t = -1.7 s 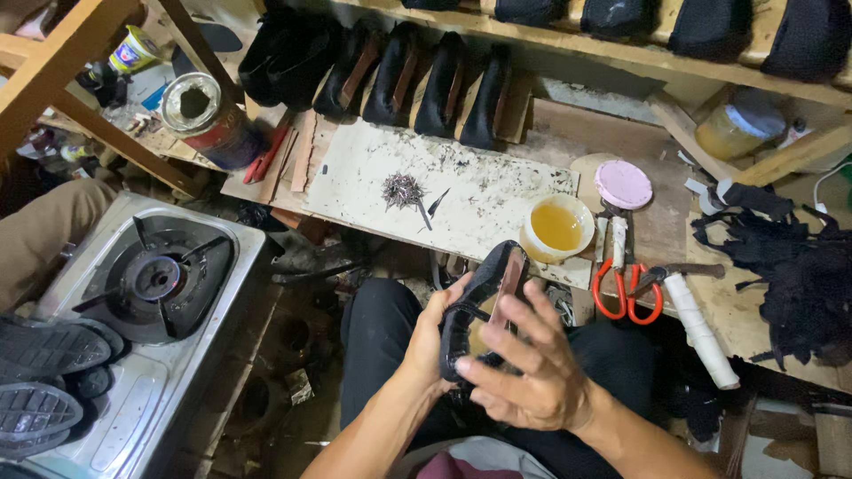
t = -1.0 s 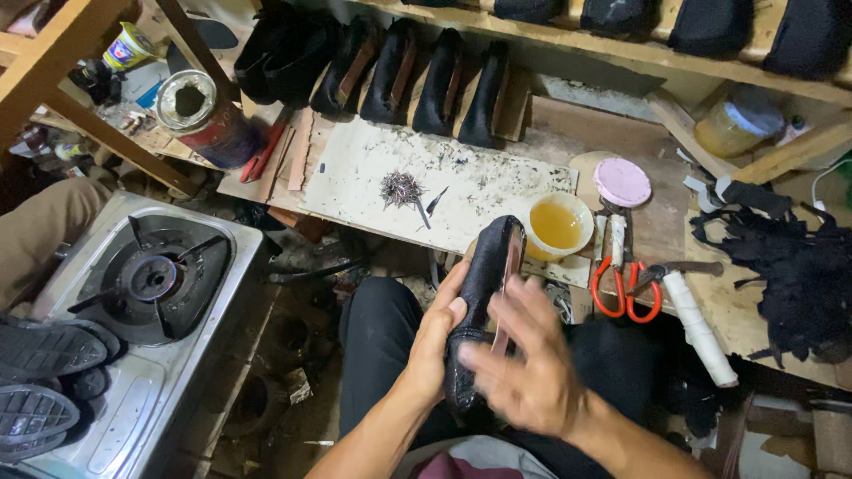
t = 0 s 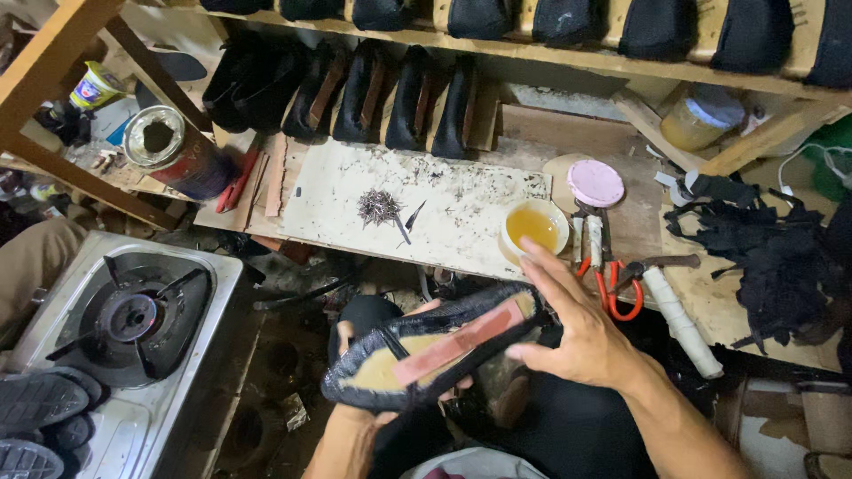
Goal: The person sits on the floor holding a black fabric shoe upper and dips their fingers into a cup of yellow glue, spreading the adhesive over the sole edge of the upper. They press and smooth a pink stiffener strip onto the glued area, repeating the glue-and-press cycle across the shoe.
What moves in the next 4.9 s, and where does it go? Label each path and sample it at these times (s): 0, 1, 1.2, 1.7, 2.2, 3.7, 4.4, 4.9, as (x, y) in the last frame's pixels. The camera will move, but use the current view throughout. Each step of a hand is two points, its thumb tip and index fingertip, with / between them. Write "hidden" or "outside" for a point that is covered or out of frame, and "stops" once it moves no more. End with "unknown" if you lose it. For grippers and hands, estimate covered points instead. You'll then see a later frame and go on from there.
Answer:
black shoe upper on last with pink strip: (433, 349) (431, 342) (441, 350) (461, 356) (459, 357) (440, 362) (424, 332) (443, 339)
left hand: (331, 316)/(436, 305) (398, 361)/(409, 300) (415, 375)/(420, 298) (451, 386)/(453, 297) (440, 361)/(460, 292) (414, 303)/(452, 303) (386, 320)/(414, 312) (405, 348)/(437, 312)
right hand: (518, 355)/(527, 260) (514, 254)/(532, 232) (523, 254)/(532, 261) (485, 305)/(466, 273) (475, 334)/(457, 312) (488, 313)/(465, 293) (517, 264)/(533, 232) (495, 310)/(473, 283)

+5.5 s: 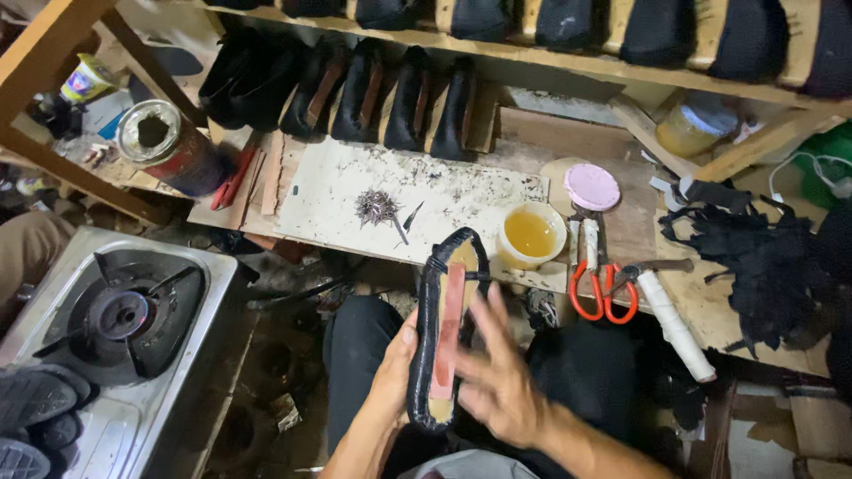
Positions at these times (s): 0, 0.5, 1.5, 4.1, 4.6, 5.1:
black shoe upper on last with pink strip: (447, 329) (456, 336) (439, 331) outside outside outside
left hand: (408, 327)/(439, 298) (430, 334)/(445, 305) (400, 343)/(419, 327) outside outside outside
right hand: (465, 388)/(441, 348) (461, 358)/(456, 320) (489, 316)/(482, 295) unknown

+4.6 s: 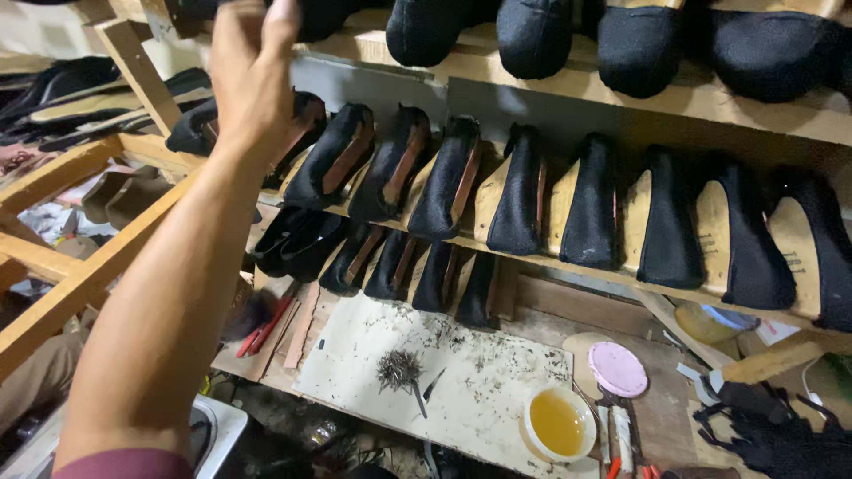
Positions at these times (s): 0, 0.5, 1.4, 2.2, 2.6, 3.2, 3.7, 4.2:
black shoe upper on last with pink strip: (317, 16) (298, 26) outside outside outside outside outside outside
left hand: outside outside/(250, 7) outside outside outside outside outside outside

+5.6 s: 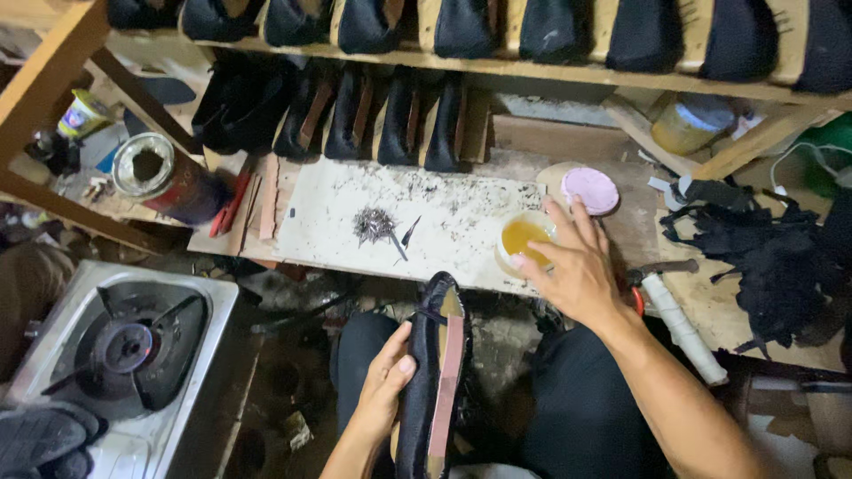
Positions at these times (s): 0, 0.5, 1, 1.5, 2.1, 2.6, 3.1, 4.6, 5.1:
black shoe upper on last with pink strip: (431, 378) (459, 387) (458, 390) (462, 391) (435, 362) (467, 360) (465, 351) (474, 330) (463, 335)
left hand: (410, 360)/(416, 325) (441, 368)/(450, 328) (441, 356)/(460, 327) (442, 361)/(456, 329) (408, 361)/(423, 323) (441, 365)/(450, 314) (437, 356)/(444, 307) (447, 340)/(452, 293) (429, 346)/(444, 296)
right hand: (521, 268)/(530, 254) (483, 355)/(466, 319) (487, 371)/(469, 350) (493, 345)/(478, 328) (521, 270)/(534, 256) (481, 375)/(466, 343) (474, 422)/(456, 392) (483, 430)/(461, 398) (521, 267)/(535, 240)

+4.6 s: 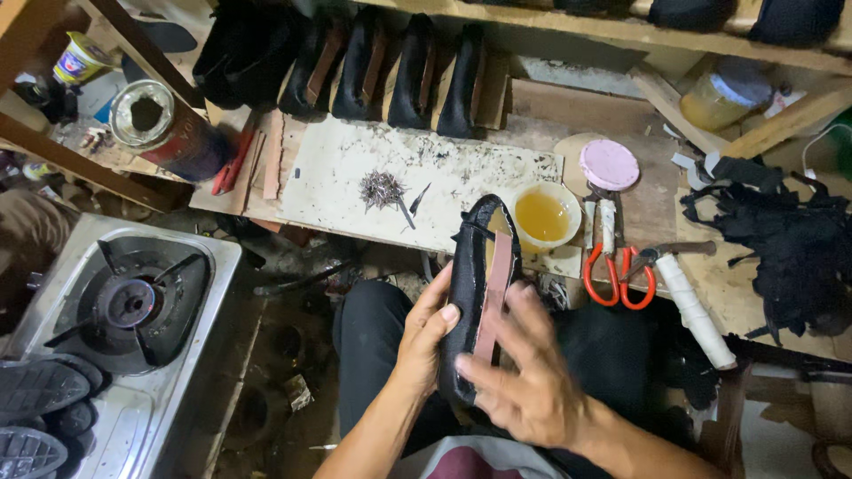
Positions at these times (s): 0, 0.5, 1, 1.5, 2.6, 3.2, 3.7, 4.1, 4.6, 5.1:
black shoe upper on last with pink strip: (479, 301) (468, 305) (471, 293) (479, 298) (438, 274) (429, 338) (453, 341) stops
left hand: (452, 309)/(458, 263) (433, 314)/(450, 266) (443, 301)/(453, 255) (454, 300)/(468, 259) (401, 299)/(419, 251) (391, 310)/(444, 288) (424, 315)/(455, 275) (434, 322)/(462, 279) (436, 334)/(455, 285) (430, 327)/(456, 283)
right hand: (485, 399)/(464, 366) (530, 240)/(547, 213) (497, 380)/(473, 353) (489, 389)/(465, 358) (472, 398)/(520, 312) (519, 254)/(537, 217) (494, 321)/(488, 280) (489, 321)/(476, 292) (510, 293)/(506, 266) (518, 283)/(517, 255)

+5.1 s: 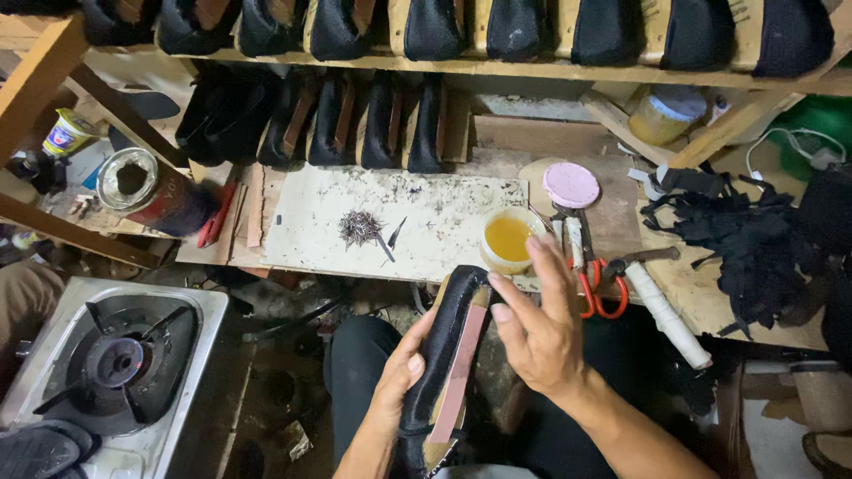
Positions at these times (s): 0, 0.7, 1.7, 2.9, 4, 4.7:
black shoe upper on last with pink strip: (446, 369) (420, 364) (456, 360) (438, 351) (455, 343) (448, 346)
left hand: (416, 356)/(441, 310) (384, 339)/(436, 319) (420, 363)/(442, 302) (399, 345)/(425, 300) (420, 330)/(448, 287) (410, 323)/(440, 290)
right hand: (496, 305)/(492, 277) (483, 303)/(480, 282) (473, 350)/(459, 304) (496, 274)/(507, 243) (461, 398)/(441, 373) (497, 271)/(505, 242)

